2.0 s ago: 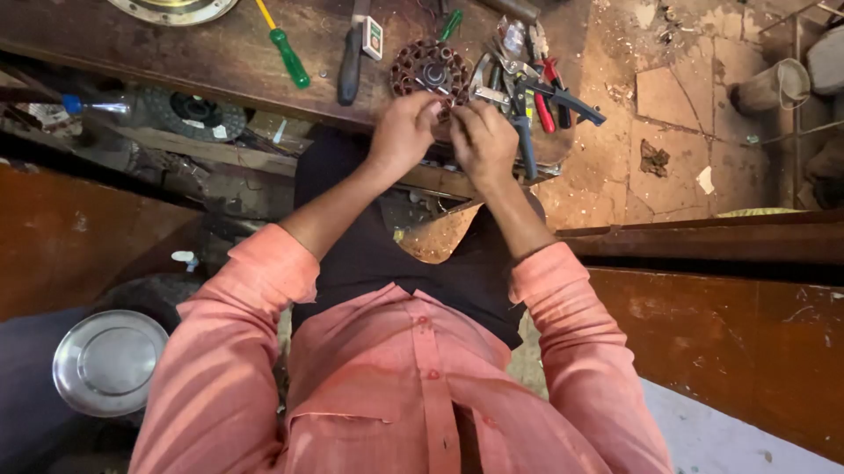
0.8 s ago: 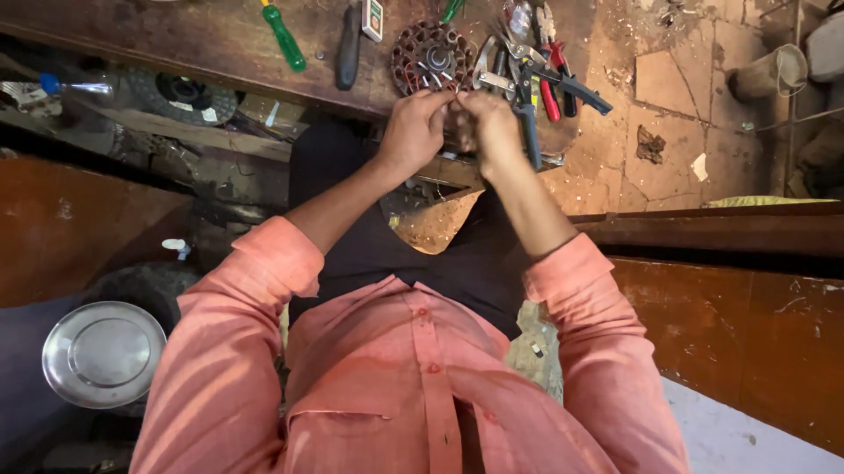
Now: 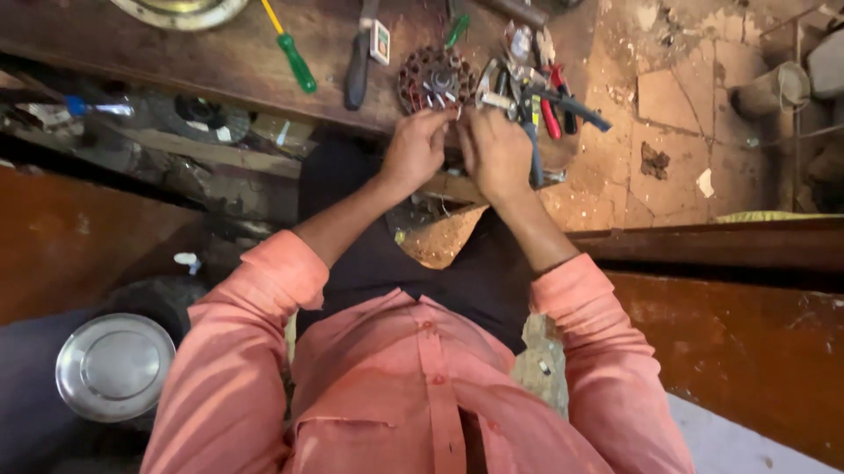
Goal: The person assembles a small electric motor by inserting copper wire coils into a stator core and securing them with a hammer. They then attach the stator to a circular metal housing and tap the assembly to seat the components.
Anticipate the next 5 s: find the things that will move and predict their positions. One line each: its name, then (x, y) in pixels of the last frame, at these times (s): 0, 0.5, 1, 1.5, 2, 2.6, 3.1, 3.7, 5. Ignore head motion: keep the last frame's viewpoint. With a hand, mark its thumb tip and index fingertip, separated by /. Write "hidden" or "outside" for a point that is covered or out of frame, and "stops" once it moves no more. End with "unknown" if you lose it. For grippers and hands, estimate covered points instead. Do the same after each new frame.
round copper-wound stator with shaft: (437, 82) (437, 82) (437, 82) (443, 101) (430, 95) (418, 97) (425, 102) (426, 97) (397, 84)
thin red wire piece: hidden hidden hidden (468, 104) (462, 82) (451, 76) (456, 73) (461, 70) hidden
left hand: (438, 126)/(455, 111) (436, 130)/(447, 92) (451, 91)/(458, 41) (455, 73)/(456, 55) (453, 52)/(454, 40) (441, 27)/(446, 24) (466, 68)/(460, 44) (452, 53)/(452, 39) (432, 40)/(429, 39)
right hand: (464, 129)/(469, 117) (455, 114)/(457, 125) (471, 106)/(460, 132) (428, 131)/(454, 111) (442, 103)/(452, 99) (458, 90)/(456, 78) (451, 85)/(451, 68) (458, 88)/(466, 70) (433, 69)/(433, 60)

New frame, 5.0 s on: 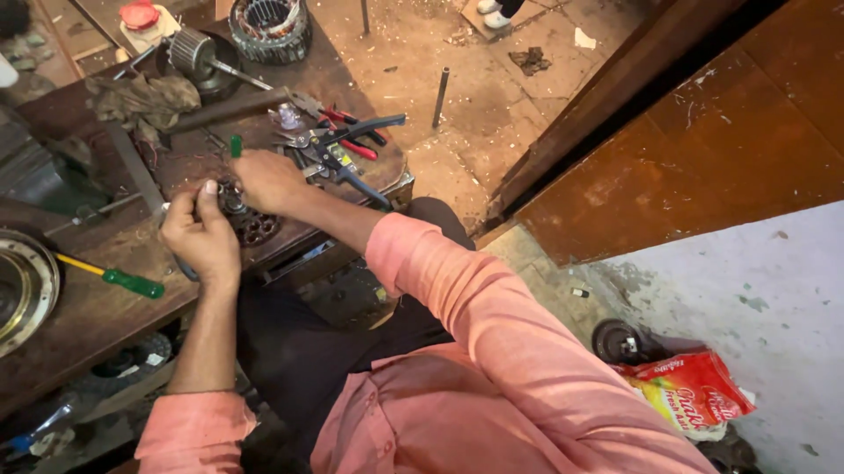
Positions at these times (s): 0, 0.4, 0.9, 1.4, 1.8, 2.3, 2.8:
round copper-wound stator with shaft: (245, 213) (245, 219) (244, 221) (247, 200) (260, 198) stops
thin red wire piece: hidden hidden (214, 188) (154, 189) (116, 190) (159, 191) hidden
left hand: (206, 184)/(206, 184) (195, 185)/(200, 186) (189, 180)/(193, 185) (133, 160)/(141, 159) (148, 176)/(161, 171) (272, 208)/(201, 182) (299, 219)/(196, 201)
right hand: (251, 187)/(248, 179) (248, 202)/(234, 175) (243, 200)/(239, 195) (265, 189)/(255, 159) (278, 183)/(265, 158) (276, 182)/(281, 174) (284, 170)/(283, 162)

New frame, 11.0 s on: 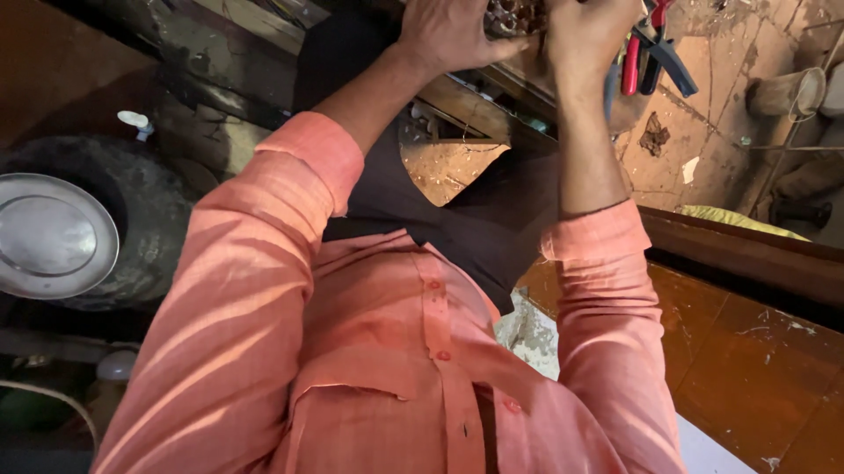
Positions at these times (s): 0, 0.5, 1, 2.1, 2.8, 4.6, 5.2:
round copper-wound stator with shaft: hidden (508, 11) outside outside outside outside outside

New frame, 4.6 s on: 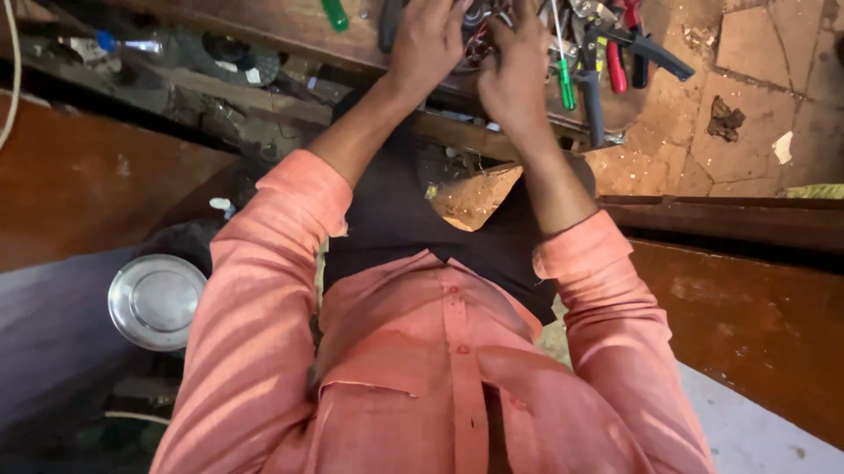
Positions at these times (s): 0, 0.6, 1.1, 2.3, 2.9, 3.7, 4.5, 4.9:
round copper-wound stator with shaft: (480, 29) (470, 9) (473, 6) (478, 20) (485, 30) (481, 14) (484, 13) (489, 11)
left hand: (461, 6)/outside (460, 45)/(452, 17) (474, 44)/(472, 20) (469, 37)/(458, 19) (474, 36)/(467, 24) (470, 46)/(466, 34) (478, 40)/(469, 38) (478, 26)/(468, 5)
right hand: (494, 59)/(487, 20) (500, 53)/(492, 29) (492, 58)/(490, 27) (488, 66)/(490, 33) (484, 69)/(487, 31) (498, 46)/(480, 29) (467, 58)/(485, 38) (481, 44)/(491, 36)

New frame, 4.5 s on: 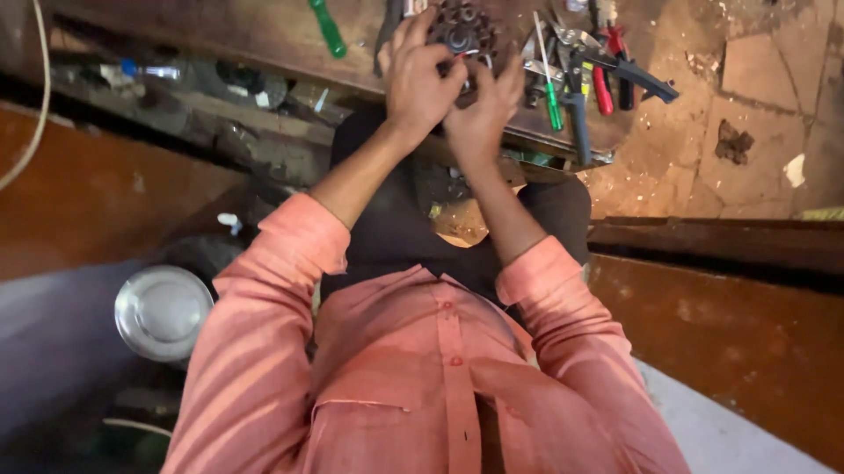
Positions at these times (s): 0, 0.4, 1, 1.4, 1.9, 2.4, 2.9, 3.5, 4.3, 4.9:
round copper-wound stator with shaft: (463, 42) (466, 41) (466, 62) (462, 68) (460, 70) (460, 75) (457, 63) (456, 56) (457, 49) (457, 47)
left hand: (458, 66)/(451, 65) (456, 54)/(445, 36) (443, 70)/(455, 49) (440, 79)/(451, 60) (443, 70)/(442, 67) (447, 77)/(450, 68) (448, 58)/(443, 48) (443, 47)/(442, 32) (437, 41)/(435, 24) (440, 31)/(442, 15)
right hand: (450, 83)/(466, 65) (462, 70)/(472, 62) (466, 72)/(476, 63) (477, 61)/(484, 52) (473, 53)/(478, 43) (473, 59)/(472, 43) (468, 61)/(472, 48) (472, 58)/(479, 45) (477, 61)/(483, 39) (480, 62)/(492, 35)

